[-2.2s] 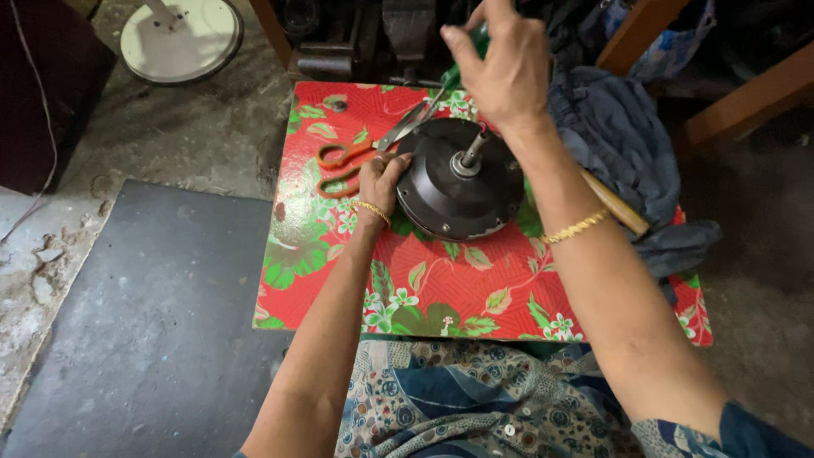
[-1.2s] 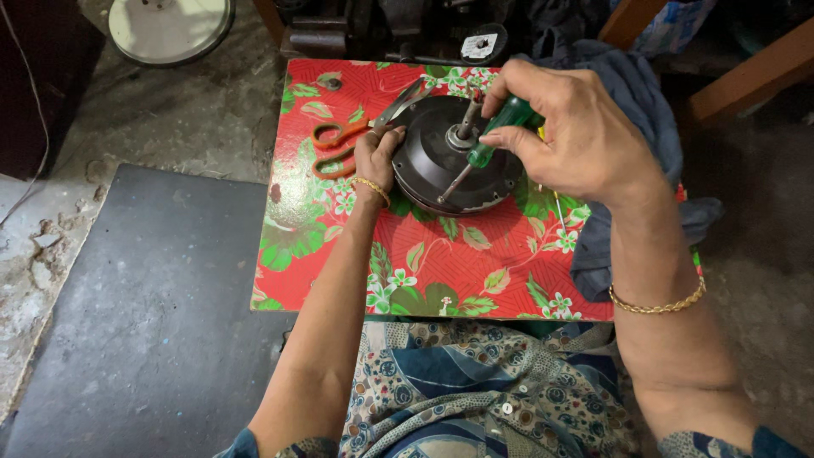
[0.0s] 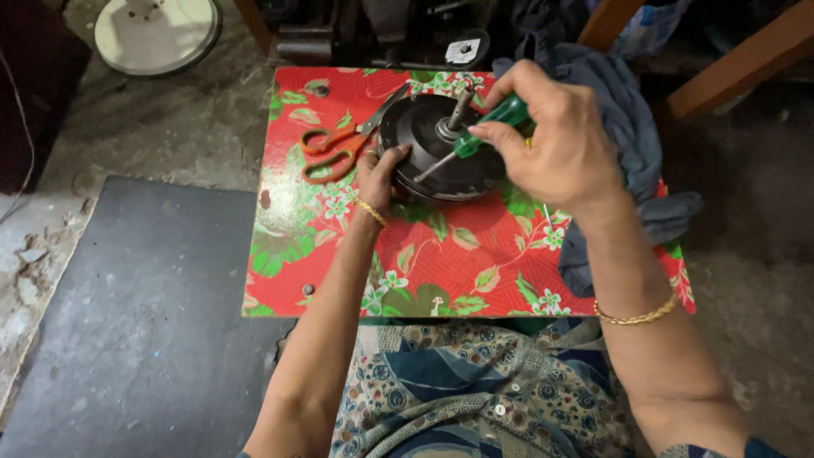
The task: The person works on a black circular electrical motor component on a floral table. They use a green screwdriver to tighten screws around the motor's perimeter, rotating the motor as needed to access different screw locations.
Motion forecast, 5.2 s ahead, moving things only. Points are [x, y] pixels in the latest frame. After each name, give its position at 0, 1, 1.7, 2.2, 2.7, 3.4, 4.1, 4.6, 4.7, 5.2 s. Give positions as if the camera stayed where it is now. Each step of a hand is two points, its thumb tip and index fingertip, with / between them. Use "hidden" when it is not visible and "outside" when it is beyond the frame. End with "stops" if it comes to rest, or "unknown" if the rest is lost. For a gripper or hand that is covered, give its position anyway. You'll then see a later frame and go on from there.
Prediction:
green-handled screwdriver: [469, 144] [453, 152] [437, 152] [448, 144] [454, 141] [453, 142] [454, 162] [454, 155] [455, 156] [446, 163]
left hand: [404, 149]/[408, 144] [402, 149]/[406, 137] [398, 150]/[405, 140] [402, 149]/[408, 139] [421, 167]/[409, 135] [420, 172]/[410, 135] [417, 163]/[422, 157] [413, 158]/[420, 159] [413, 156]/[420, 159] [420, 166]/[418, 156]
right hand: [471, 126]/[496, 99] [455, 143]/[483, 122] [439, 139]/[448, 111] [456, 130]/[461, 95] [452, 117]/[487, 100] [447, 119]/[478, 85] [454, 149]/[459, 122] [446, 136]/[473, 117] [438, 135]/[478, 113] [422, 135]/[472, 120]

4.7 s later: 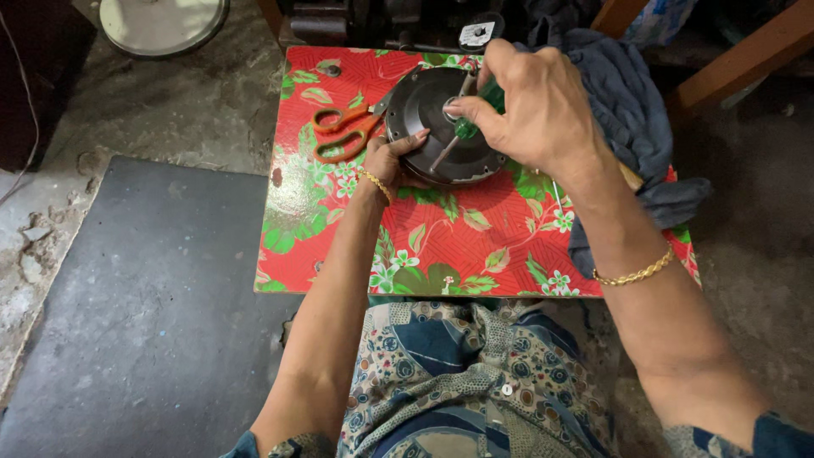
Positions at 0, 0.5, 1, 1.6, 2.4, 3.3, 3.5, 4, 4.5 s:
green-handled screwdriver: [467, 127] [457, 135] [464, 142] [545, 108] [517, 120] [533, 29] [469, 102] [457, 109] [457, 106]
left hand: [419, 135]/[426, 138] [426, 144]/[424, 135] [426, 150]/[422, 136] [419, 159]/[403, 147] [435, 142]/[407, 117] [433, 144]/[411, 121] [429, 142]/[409, 117] stops
right hand: [451, 105]/[492, 84] [434, 106]/[485, 92] [462, 125]/[484, 96] [587, 74]/[595, 92] [518, 132]/[531, 130] [562, 59]/[572, 45] [501, 105]/[500, 83] [475, 99]/[474, 81] [458, 90]/[491, 58]

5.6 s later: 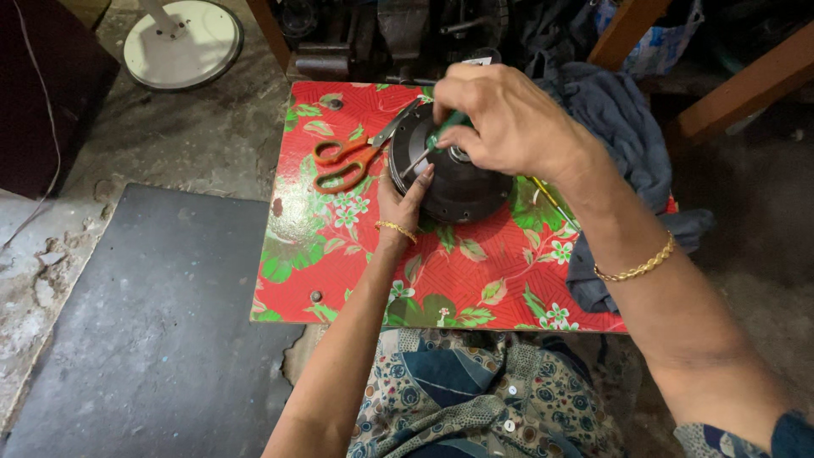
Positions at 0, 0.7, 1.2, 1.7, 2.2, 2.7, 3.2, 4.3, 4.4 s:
green-handled screwdriver: [435, 140] [501, 91] [499, 81] [457, 84] [439, 81] [439, 78] [450, 79] stops
left hand: [426, 175]/[407, 153] [452, 199]/[413, 187] [416, 150]/[413, 139] [408, 147]/[410, 143] [405, 159]/[405, 155] stops
right hand: [445, 142]/[449, 117] [512, 82]/[522, 60] [509, 72]/[525, 49] [447, 51]/[482, 35] [426, 43]/[461, 31] [422, 39]/[461, 25] [435, 31]/[481, 26] [433, 18]/[484, 24] [433, 17]/[485, 22]

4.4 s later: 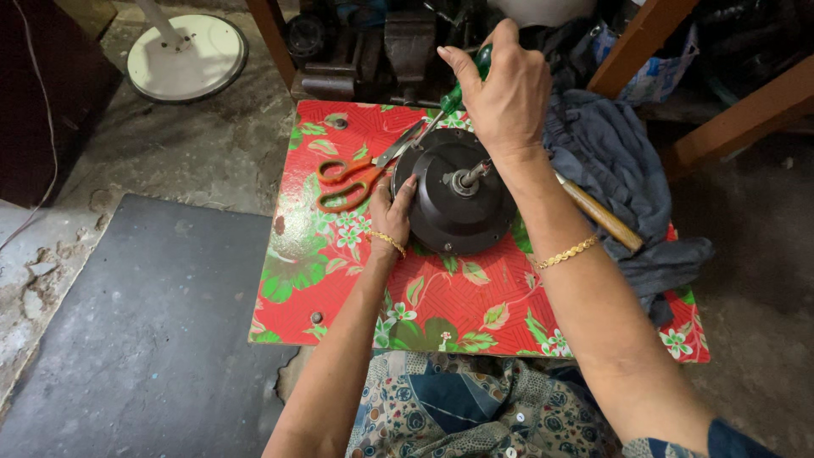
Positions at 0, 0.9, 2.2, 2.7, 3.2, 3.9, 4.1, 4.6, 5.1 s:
green-handled screwdriver: [453, 99] [444, 108] [576, 142] [566, 140] [566, 147] [570, 147] stops
left hand: [410, 181]/[408, 175] [413, 183]/[408, 172] [399, 179]/[393, 160] stops
right hand: [439, 46]/[490, 52] [438, 93]/[473, 71] [581, 128]/[601, 96] [574, 125]/[590, 99] [574, 132]/[589, 107] [585, 137]/[596, 116] [584, 138]/[589, 116] [578, 137]/[585, 116] [573, 130]/[589, 121]

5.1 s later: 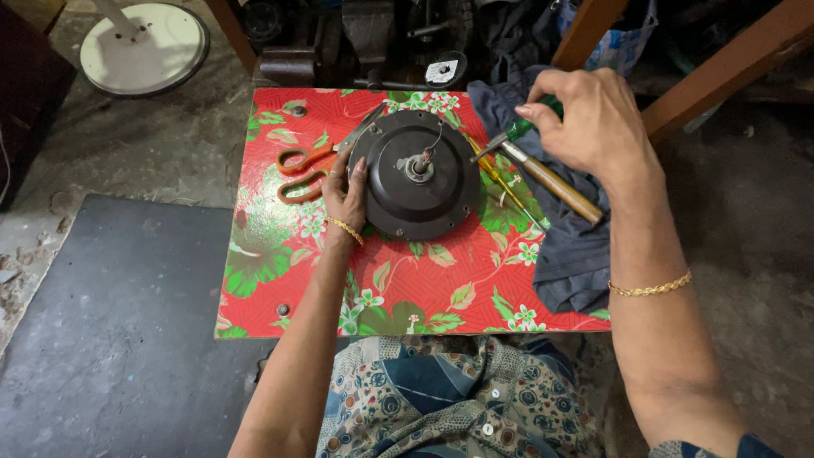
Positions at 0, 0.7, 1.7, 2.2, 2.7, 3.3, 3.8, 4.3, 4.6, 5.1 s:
green-handled screwdriver: [519, 130] [508, 126] [510, 120] [513, 122] [533, 134] [535, 138] [537, 140] [532, 142] [532, 143] [569, 153]
left hand: [361, 165]/[354, 147] [368, 165]/[364, 147] [368, 163]/[361, 145] [364, 162]/[357, 145] [351, 159]/[359, 153] [358, 163]/[371, 158] [412, 222]/[373, 161] [437, 215]/[388, 173] [398, 182]/[394, 184] [401, 200]/[404, 192]
right hand: [519, 108]/[535, 99] [520, 114]/[525, 95] [517, 99]/[529, 81] [516, 89]/[550, 84] [568, 111]/[576, 131] [581, 126]/[575, 142] [579, 127]/[579, 145] [573, 129]/[575, 147] [574, 131]/[574, 149] [603, 112]/[614, 131]

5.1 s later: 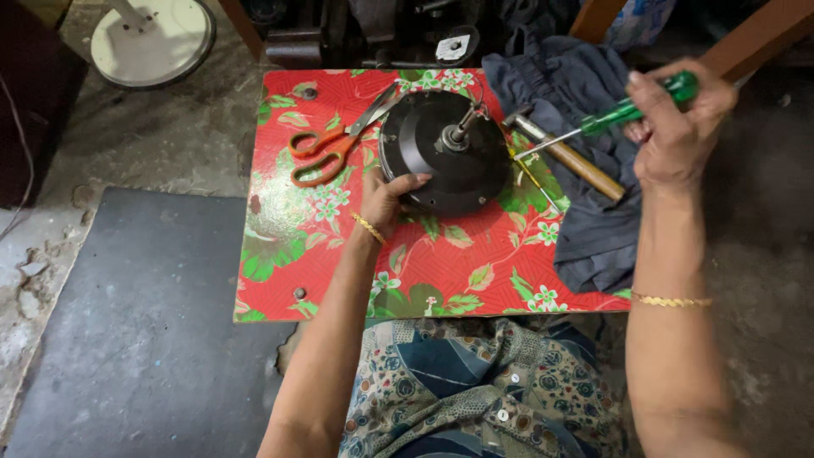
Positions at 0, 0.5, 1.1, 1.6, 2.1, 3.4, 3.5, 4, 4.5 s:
black round motor: [444, 153] [432, 142] stops
green-handled screwdriver: [595, 125] [523, 132] [520, 150] [528, 136] [518, 147] [523, 146] [527, 143] [526, 152] [518, 151]
left hand: [417, 180]/[421, 172] [407, 175]/[403, 157] [404, 177]/[412, 171] [404, 182]/[412, 167] [405, 181]/[409, 167] [406, 180]/[408, 165] [406, 181]/[409, 165] [404, 183]/[407, 161] [408, 171]/[407, 158]
right hand: [633, 79]/[644, 99] [527, 98]/[554, 95] [519, 111]/[557, 118] [533, 91]/[566, 104] [519, 103]/[558, 115] [520, 112]/[554, 115] [532, 106]/[565, 112] [530, 114]/[561, 120] [528, 134]/[547, 114]

